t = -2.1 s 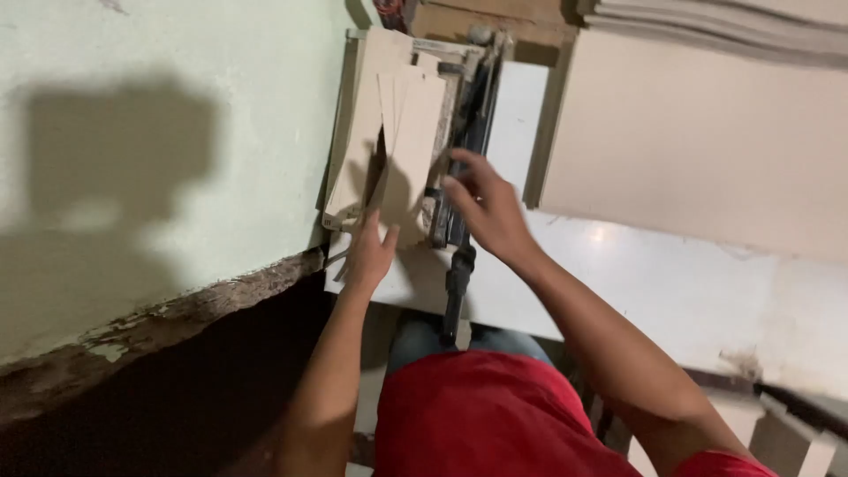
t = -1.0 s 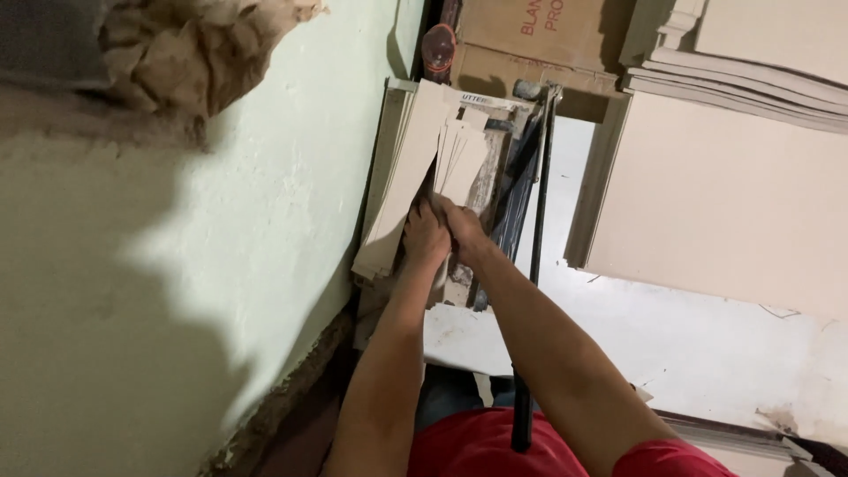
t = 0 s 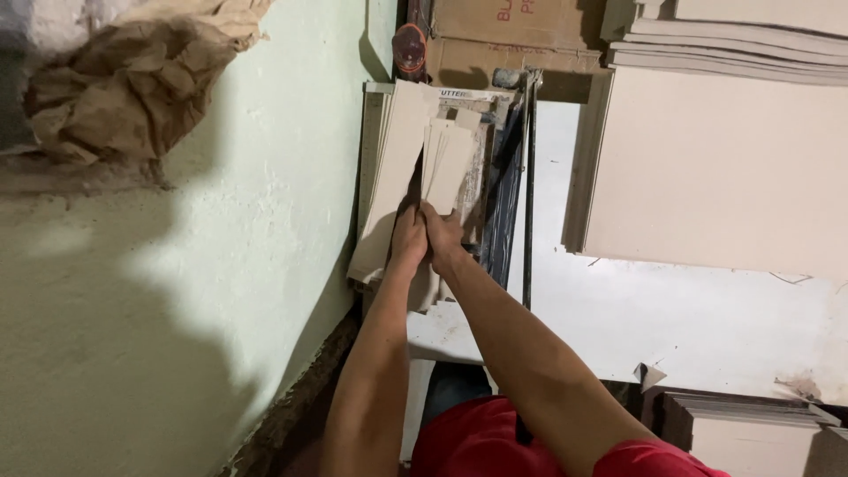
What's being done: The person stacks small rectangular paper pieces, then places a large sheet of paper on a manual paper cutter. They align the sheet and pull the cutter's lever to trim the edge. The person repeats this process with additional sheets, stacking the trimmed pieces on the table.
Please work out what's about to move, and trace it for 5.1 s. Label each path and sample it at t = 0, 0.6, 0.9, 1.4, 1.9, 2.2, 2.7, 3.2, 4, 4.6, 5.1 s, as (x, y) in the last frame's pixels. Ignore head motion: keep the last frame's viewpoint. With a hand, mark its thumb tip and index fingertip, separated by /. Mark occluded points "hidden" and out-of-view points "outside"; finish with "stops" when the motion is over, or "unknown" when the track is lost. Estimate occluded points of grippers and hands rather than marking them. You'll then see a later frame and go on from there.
bundle of beige paper strips: (433, 189) (439, 199) (422, 177) (409, 174) (421, 228) (422, 270) (427, 309) (425, 394) (704, 364) (686, 326) (684, 319)
left hand: (422, 208)/(418, 202) (414, 210)/(415, 189) (357, 156)/(359, 169) (398, 163)/(376, 171) (400, 245)/(397, 249) (423, 299)/(410, 291) (431, 349)/(415, 317) outside/(454, 407) (644, 384)/(712, 357) (642, 345)/(682, 296) (664, 342)/(670, 290)
right hand: (420, 201)/(446, 212) (440, 202)/(465, 203) (415, 155)/(440, 152) (404, 152)/(423, 176) (407, 226)/(436, 246) (404, 278)/(439, 277) (417, 326)/(436, 310) outside/(489, 429) (727, 457)/(732, 436) (707, 363)/(762, 343) (670, 340)/(715, 313)

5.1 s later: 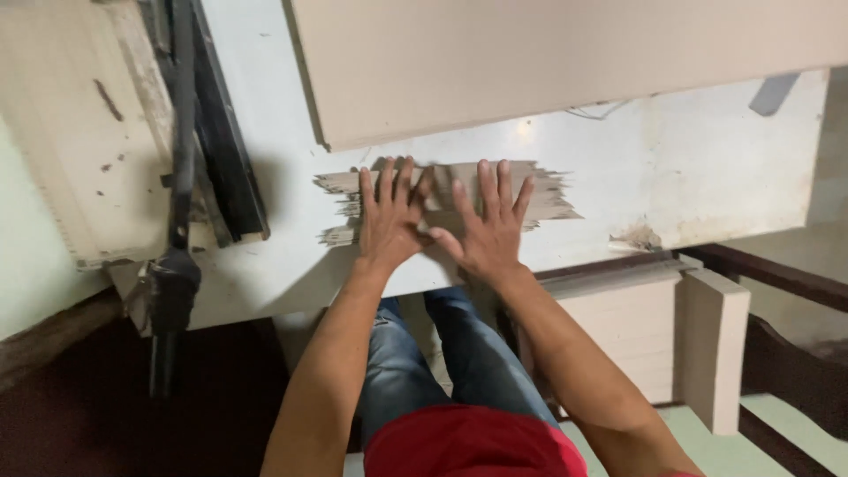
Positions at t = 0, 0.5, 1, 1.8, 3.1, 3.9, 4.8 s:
bundle of beige paper strips: (444, 200) (459, 206) (545, 321) (518, 269) (460, 212) (467, 207) (483, 213)
left hand: (444, 235)/(432, 169) (458, 244)/(471, 174) (497, 337)/(487, 212) (519, 292)/(493, 204) (450, 252)/(454, 181) (451, 247)/(460, 184) (458, 241)/(493, 184)
right hand: (428, 231)/(451, 180) (521, 274)/(553, 244) (484, 385)/(565, 222) (431, 372)/(531, 228) (440, 262)/(454, 208) (489, 242)/(509, 177) (500, 255)/(525, 191)

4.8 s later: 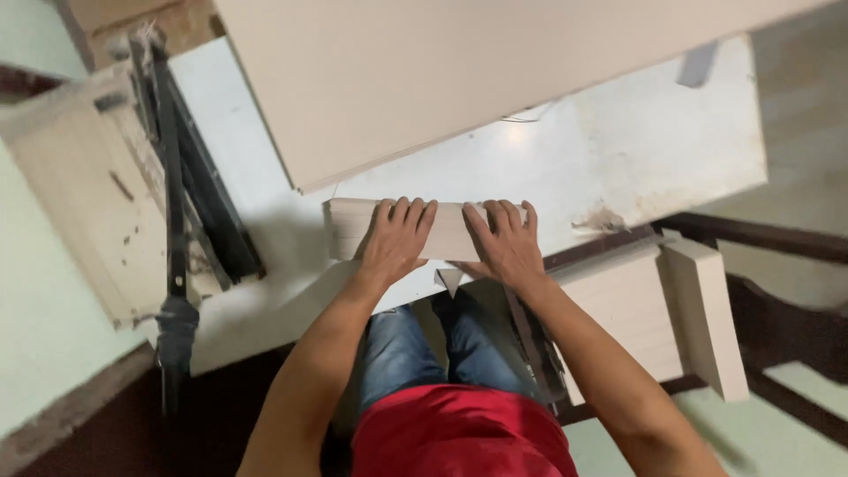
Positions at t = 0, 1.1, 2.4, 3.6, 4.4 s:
bundle of beige paper strips: (435, 229) (501, 397) (679, 362) (692, 339) (692, 339)
left hand: (421, 257)/(436, 203) (493, 455)/outside (737, 318)/(687, 286) (749, 302)/(701, 272) (756, 303)/(705, 273)
right hand: (458, 263)/(464, 203) outside (734, 438)/(750, 429) (737, 391)/(744, 399) (728, 396)/(726, 394)

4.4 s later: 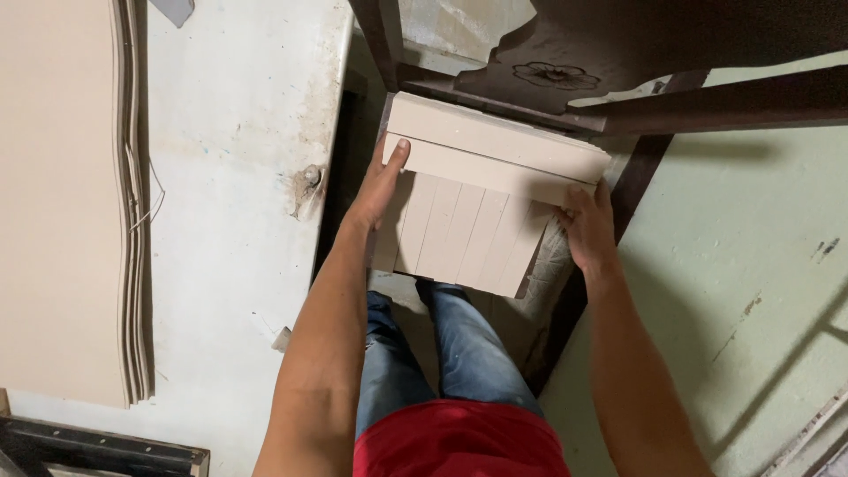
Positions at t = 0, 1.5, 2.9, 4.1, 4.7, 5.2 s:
bundle of beige paper strips: (488, 170) (421, 192) stops
large beige paper sheet: (60, 199) (60, 199) (19, 150) outside outside outside
left hand: (407, 135)/(389, 130) outside (82, 411)/(109, 413) (29, 440)/(55, 429) outside outside
right hand: (570, 184)/(591, 166) (289, 407)/(306, 367) outside/(8, 374) (55, 366)/(47, 364) (61, 358)/(104, 344) (16, 390)/(53, 372)

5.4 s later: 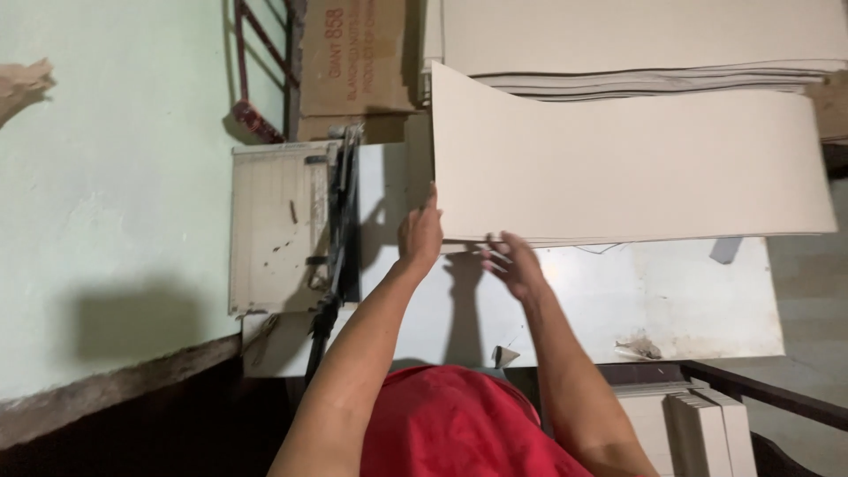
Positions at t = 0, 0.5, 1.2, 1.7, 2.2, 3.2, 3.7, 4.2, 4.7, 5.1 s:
black paper cutter lever: (335, 262) (335, 262) (335, 262) (335, 262) (335, 262) (354, 244) (339, 249) (339, 249) (339, 249) (341, 240)
large beige paper sheet: (629, 166) (626, 167) (557, 216) (503, 234) (469, 199) (437, 195) (458, 193) (477, 211) (435, 189) (448, 193)
narrow beige paper strip: hidden hidden hidden hidden hidden hidden (261, 174) (188, 166) stops
left hand: (438, 211)/(431, 189) (446, 223)/(443, 214) (228, 264)/(232, 253) (261, 312)/(266, 305) (314, 257)/(312, 228) (334, 263)/(337, 216) (333, 250)/(350, 235) (285, 246)/(294, 240) (329, 257)/(331, 208) (336, 263)/(337, 211)
right hand: (500, 232)/(500, 237) (489, 234)/(480, 236) (459, 287)/(467, 292) (415, 306)/(417, 313) (388, 276)/(389, 282) (337, 331)/(351, 300) (363, 268)/(368, 280) (414, 282)/(422, 292) (368, 255)/(371, 277) (325, 337)/(346, 299)

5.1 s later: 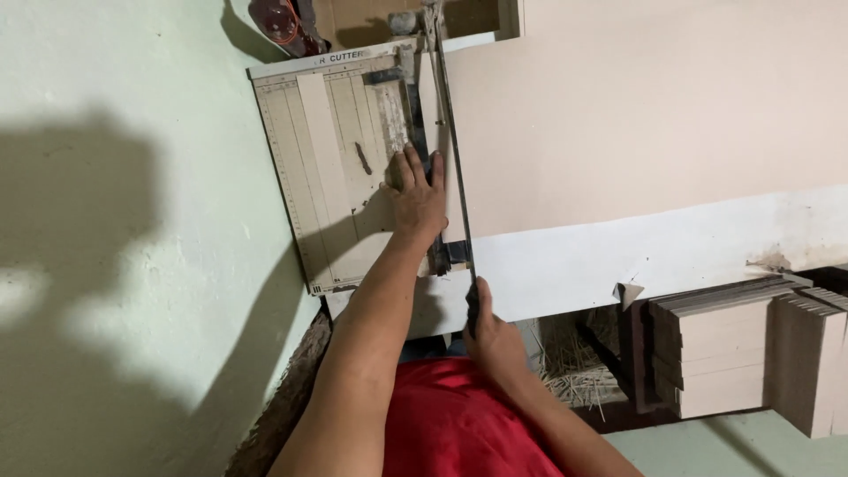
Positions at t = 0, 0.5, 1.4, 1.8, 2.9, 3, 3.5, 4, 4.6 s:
black paper cutter lever: (461, 199) (467, 216) (467, 216) (458, 192) (468, 218) (468, 218) (468, 218) (468, 218) (456, 204)
large beige paper sheet: (643, 126) (670, 132) (640, 125) (650, 126) (656, 152) (654, 156) (633, 125) (626, 139) (632, 137)
narrow beige paper strip: hidden (442, 166) (328, 169) stops
left hand: (444, 222)/(435, 153) (436, 197)/(449, 190) (444, 222)/(432, 155) (441, 223)/(435, 156) (429, 203)/(428, 170) (440, 200)/(431, 164) (441, 216)/(433, 157) (445, 230)/(431, 158) (438, 231)/(432, 160)
right hand: (467, 323)/(483, 276) (526, 267)/(529, 257) (508, 243)/(509, 250) (467, 307)/(477, 270) (557, 237)/(559, 252) (550, 243)/(546, 260) (537, 223)/(527, 241) (523, 227)/(515, 247) (463, 326)/(475, 279)

